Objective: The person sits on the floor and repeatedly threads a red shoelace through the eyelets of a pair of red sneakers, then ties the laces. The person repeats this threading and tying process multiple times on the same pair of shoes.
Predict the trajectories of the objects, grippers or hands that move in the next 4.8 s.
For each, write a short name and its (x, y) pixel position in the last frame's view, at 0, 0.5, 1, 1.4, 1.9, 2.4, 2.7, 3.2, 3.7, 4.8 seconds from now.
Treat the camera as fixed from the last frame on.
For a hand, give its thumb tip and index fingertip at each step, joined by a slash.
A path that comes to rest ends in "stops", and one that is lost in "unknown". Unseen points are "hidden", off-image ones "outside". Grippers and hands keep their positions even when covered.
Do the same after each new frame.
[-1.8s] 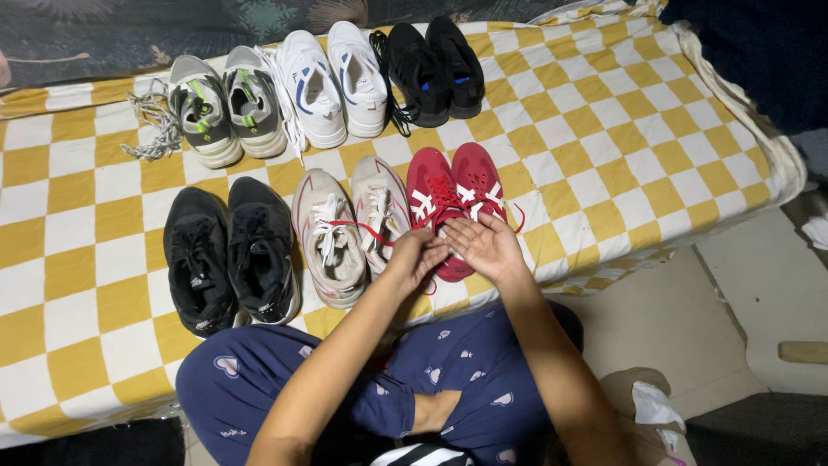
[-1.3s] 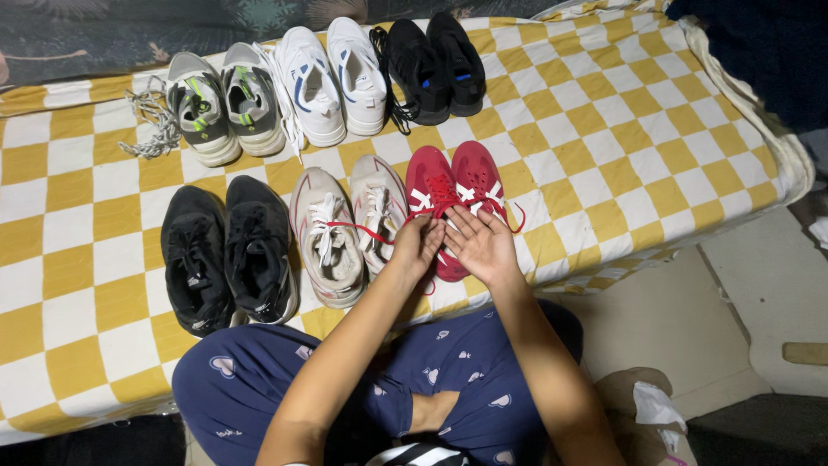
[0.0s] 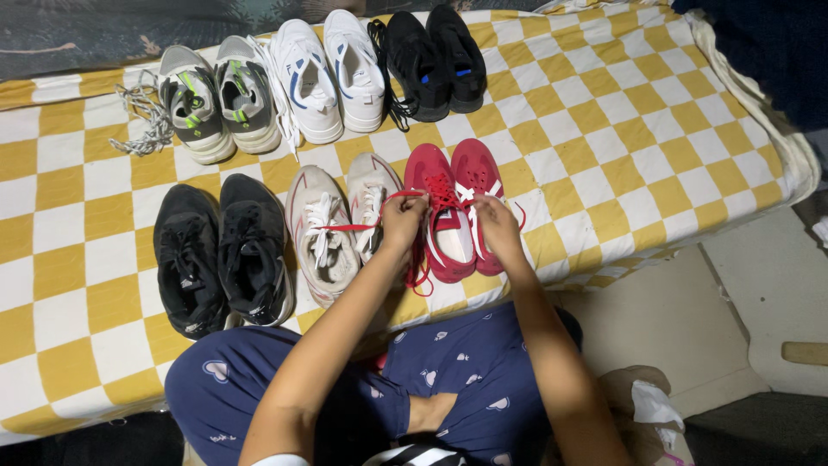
red shoelace: (430, 198) (455, 158) (449, 192) (455, 194) (443, 191) (443, 191) (444, 201) (442, 201) stops
left hand: (425, 199)/(427, 201) (457, 170)/(459, 159) (453, 184)/(435, 196) (447, 197)/(440, 205) (429, 178)/(440, 177) (419, 182)/(422, 183) (396, 188)/(399, 182) (378, 193)/(376, 184) (430, 222)/(424, 191) (428, 202)/(415, 202)
right hand: (480, 206)/(475, 199) (461, 172)/(467, 145) (457, 181)/(449, 174) (453, 189)/(447, 183) (446, 201)/(441, 183) (488, 180)/(468, 177) (515, 201)/(496, 202) (521, 193)/(511, 190) (451, 220)/(458, 202) (462, 205)/(461, 206)

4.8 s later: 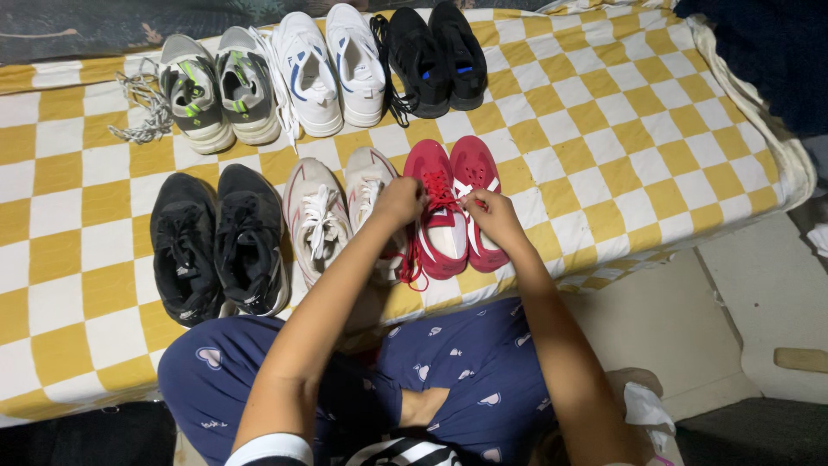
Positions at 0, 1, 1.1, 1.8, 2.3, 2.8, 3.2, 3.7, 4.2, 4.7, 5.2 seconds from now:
left hand: (432, 200)/(419, 199) (451, 182)/(448, 186) (449, 181)/(449, 184) (445, 187)/(446, 181) (442, 185)/(440, 182) (443, 193)/(442, 179) (433, 184)/(432, 181) (442, 180)/(443, 172) (442, 193)/(448, 182) (437, 183)/(435, 193) (417, 174)/(424, 170)
right hand: (466, 203)/(465, 204) (466, 181)/(458, 178) (464, 182)/(457, 178) (448, 195)/(453, 176) (449, 195)/(449, 176) (453, 193)/(450, 184) (454, 188)/(456, 185) (448, 196)/(450, 182) (453, 193)/(449, 187) (461, 200)/(468, 185) (468, 205)/(474, 203)

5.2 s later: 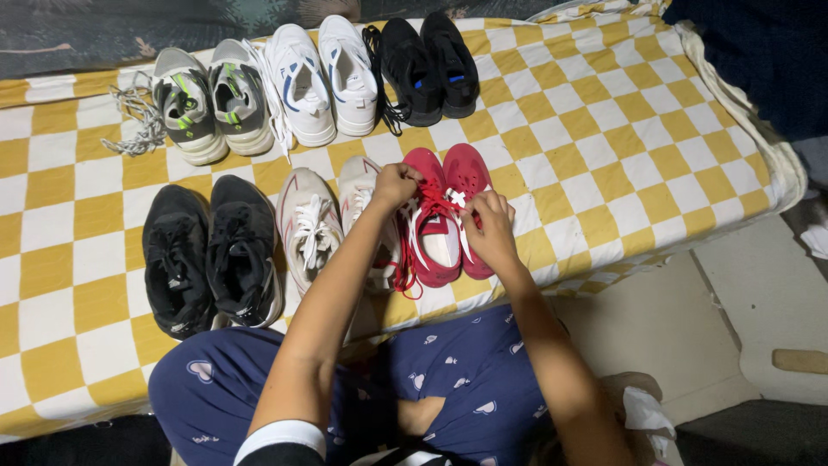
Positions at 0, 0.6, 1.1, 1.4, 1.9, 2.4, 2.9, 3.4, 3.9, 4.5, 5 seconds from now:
red shoelace: (405, 276) (405, 276) (405, 276) (405, 276) (405, 276) (405, 276) (413, 284) (477, 292) (460, 248) (464, 192) (462, 306)
left hand: (411, 183)/(418, 178) (408, 182)/(408, 175) (395, 183)/(397, 168) (342, 222)/(349, 212) (323, 241)/(332, 233) (328, 250)/(336, 239) (363, 263)/(369, 248) (387, 288)/(398, 315) (449, 250)/(453, 243) (284, 156)/(297, 169) (396, 226)/(411, 231)
right hand: (461, 214)/(467, 211) (465, 229)/(470, 227) (444, 218)/(443, 193) (430, 211)/(435, 199) (419, 223)/(422, 217) (413, 253)/(416, 248) (420, 277)/(422, 278) (514, 286)/(509, 281) (464, 255)/(467, 247) (637, 216)/(627, 225) (505, 244)/(490, 223)

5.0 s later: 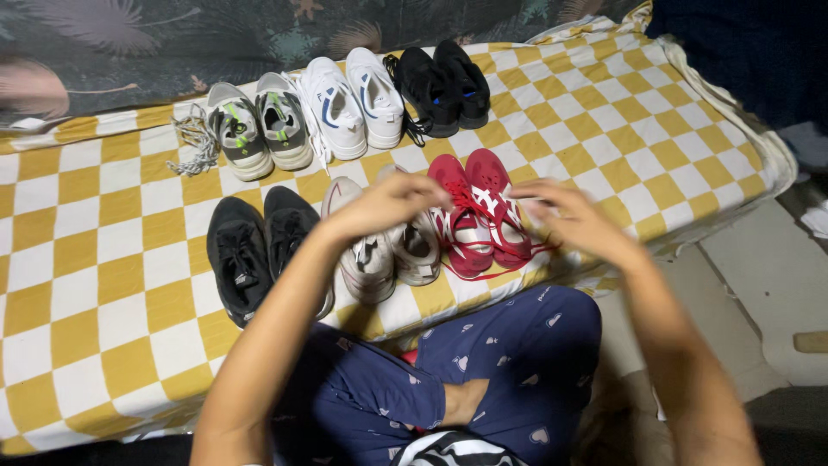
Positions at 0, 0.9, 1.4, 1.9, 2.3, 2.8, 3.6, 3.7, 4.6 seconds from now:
red shoelace: (498, 268) (467, 170) (526, 147) (538, 157) (536, 185) (560, 176) (517, 204) (524, 205) (535, 195)
left hand: (437, 199)/(448, 205) (244, 164)/(251, 178) (207, 174)/(216, 190) (258, 161)/(256, 172) (436, 170)/(422, 175) (497, 169)/(490, 172) (483, 188)/(484, 186) (472, 192)/(474, 188) (476, 195)/(473, 189)
right hand: (530, 211)/(515, 196) (671, 169)/(672, 189) outside unknown

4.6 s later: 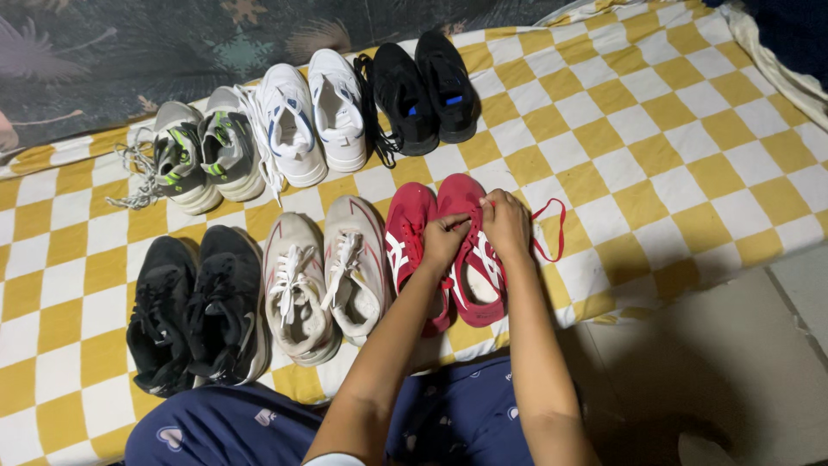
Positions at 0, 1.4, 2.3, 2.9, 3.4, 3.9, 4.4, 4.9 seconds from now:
left hand: (467, 225)/(466, 215) (465, 221)/(466, 209) (465, 221)/(462, 216) (464, 215)/(462, 215) (469, 218)/(466, 214) (471, 200)/(470, 198) (476, 209)/(470, 204) (464, 225)/(443, 206)
right hand: (485, 199)/(490, 201) (478, 208)/(478, 204) (478, 211)/(478, 206) (471, 212)/(476, 210) (475, 213)/(475, 206) (483, 209)/(474, 196) (493, 202)/(486, 205) (476, 209)/(472, 200)

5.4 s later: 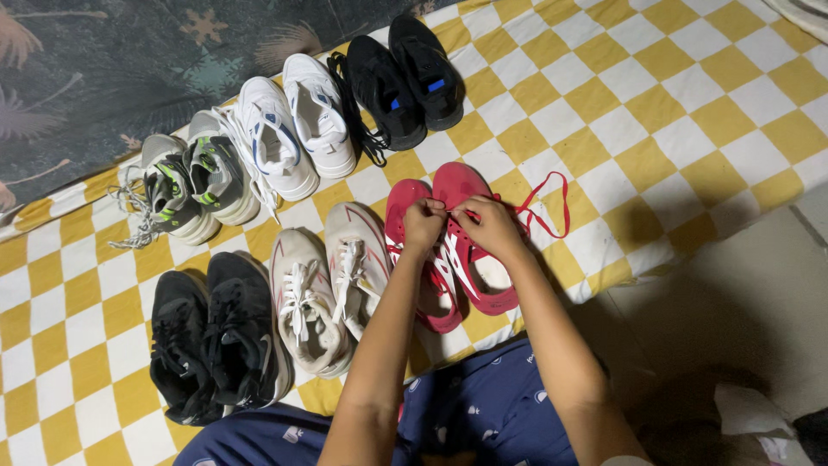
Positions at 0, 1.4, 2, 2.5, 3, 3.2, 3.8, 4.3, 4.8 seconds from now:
red shoelace: (530, 210) (525, 212) (524, 210) (443, 201) (414, 207) (389, 216) (432, 208) (445, 204) (456, 205)
left hand: (440, 211)/(440, 207) (437, 214)/(439, 205) (438, 211)/(440, 210) (386, 180)/(382, 185) (205, 233)/(201, 235) (116, 273)/(113, 281) (403, 216)/(402, 201) (443, 201)/(432, 203) (388, 201)/(387, 214)
right hand: (457, 213)/(457, 209) (458, 209)/(453, 209) (454, 210)/(453, 208) (457, 213)/(460, 209) (457, 218)/(469, 193) (469, 206)/(473, 197) (469, 199)/(479, 204) (467, 199)/(477, 205) (475, 207)/(482, 215)

